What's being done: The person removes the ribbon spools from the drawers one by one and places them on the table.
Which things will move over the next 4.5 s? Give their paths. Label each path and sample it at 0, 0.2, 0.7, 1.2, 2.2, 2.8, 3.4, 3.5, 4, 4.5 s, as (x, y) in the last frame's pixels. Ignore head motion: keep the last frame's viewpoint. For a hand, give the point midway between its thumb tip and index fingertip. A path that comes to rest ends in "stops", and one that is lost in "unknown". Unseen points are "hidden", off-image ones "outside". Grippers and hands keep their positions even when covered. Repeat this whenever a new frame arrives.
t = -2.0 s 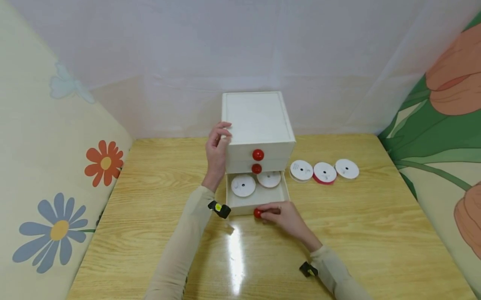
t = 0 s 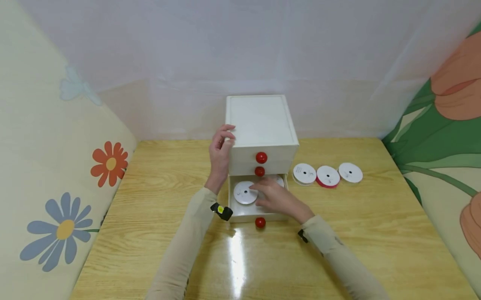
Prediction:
white spool of cream ribbon: (246, 193) (246, 193) (245, 191) (245, 191) (248, 193) (273, 186) (303, 184) (306, 185) (315, 187) (319, 192)
right hand: (245, 197) (244, 198) (242, 199) (238, 198) (242, 197) (268, 191) (296, 186) (298, 187) (308, 190) (310, 194)

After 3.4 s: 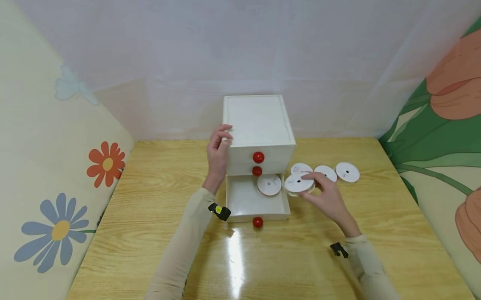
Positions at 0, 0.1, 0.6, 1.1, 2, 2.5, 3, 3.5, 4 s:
white spool of cream ribbon: (299, 183) (302, 184) (311, 187) (315, 192) (316, 194) stops
right hand: (293, 186) (296, 187) (305, 189) (308, 194) (307, 198) (308, 199) (307, 197) (294, 189) (267, 191)

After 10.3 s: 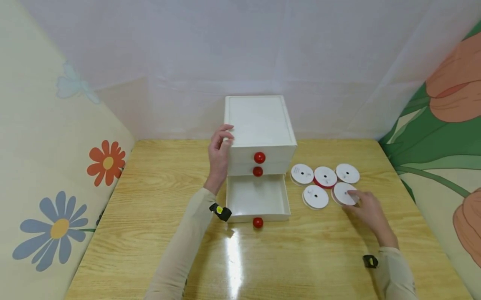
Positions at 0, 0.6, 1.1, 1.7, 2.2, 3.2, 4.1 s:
white drawer with red knob: (258, 202) (258, 202) (258, 202) (258, 202) (257, 202) (257, 192) (255, 180)
right hand: (338, 199) (323, 194) (280, 216) (259, 230) (253, 224) (249, 209) (246, 184)

